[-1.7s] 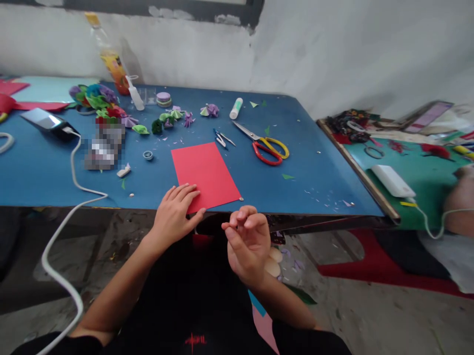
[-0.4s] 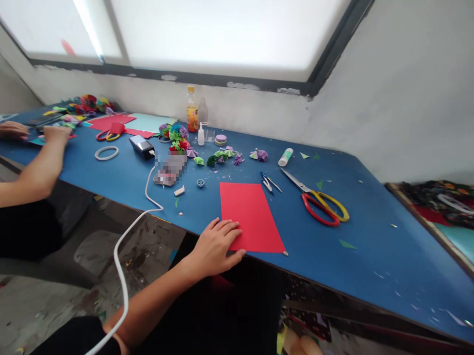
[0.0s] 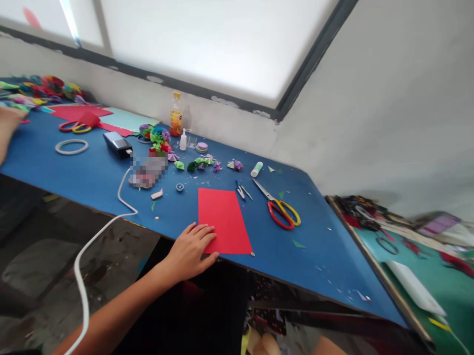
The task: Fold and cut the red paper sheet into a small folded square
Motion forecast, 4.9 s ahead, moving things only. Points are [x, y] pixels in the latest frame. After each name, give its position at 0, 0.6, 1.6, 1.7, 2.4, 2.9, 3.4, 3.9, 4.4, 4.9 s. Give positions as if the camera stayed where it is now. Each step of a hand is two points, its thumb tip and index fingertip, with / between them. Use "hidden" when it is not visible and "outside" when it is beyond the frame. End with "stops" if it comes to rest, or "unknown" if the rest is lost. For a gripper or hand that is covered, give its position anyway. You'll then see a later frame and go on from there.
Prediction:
red paper sheet: [224, 221] [221, 223] [224, 231] [227, 229] stops
left hand: [217, 251]/[218, 236] [204, 250]/[216, 245] [214, 264]/[214, 239] [214, 266]/[216, 239] [211, 258]/[211, 239] [211, 256]/[213, 236] [209, 261]/[212, 239] [206, 264]/[215, 235] stops

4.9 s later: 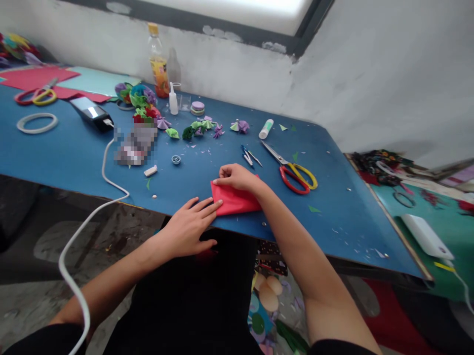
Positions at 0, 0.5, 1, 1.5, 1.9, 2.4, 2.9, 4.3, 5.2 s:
red paper sheet: [235, 199] [234, 199] [235, 199] [236, 199] [238, 200] [242, 195] [239, 200] [250, 193] [253, 180]
left hand: [215, 239]/[221, 211] [215, 239]/[220, 213] [212, 218]/[216, 208] [219, 200]/[216, 200] [220, 213]/[215, 202] [219, 216]/[213, 201] [219, 218]/[214, 201] [245, 210]/[243, 187] [238, 198]/[243, 193]
right hand: [215, 181]/[223, 181] [214, 181]/[224, 181] [215, 181]/[224, 181] [217, 182]/[223, 181] [219, 181]/[220, 181] [225, 226]/[220, 220] [267, 219]/[263, 217] [286, 213]/[277, 207] [265, 182]/[259, 180]

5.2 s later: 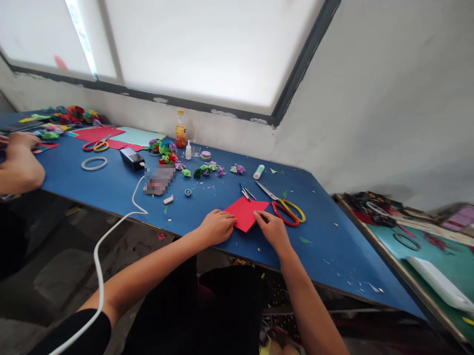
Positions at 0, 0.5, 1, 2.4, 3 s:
red paper sheet: [246, 212] [245, 219] [246, 210] [228, 230] [227, 230]
right hand: [255, 214]/[251, 212] [257, 219]/[253, 215] [255, 217]/[261, 201] [239, 238]/[235, 224] [237, 238]/[235, 224]

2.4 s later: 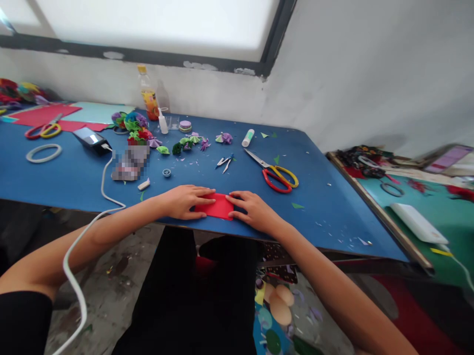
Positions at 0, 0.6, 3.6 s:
left hand: [205, 216]/[215, 203] [203, 215]/[214, 203] [216, 205]/[223, 190]

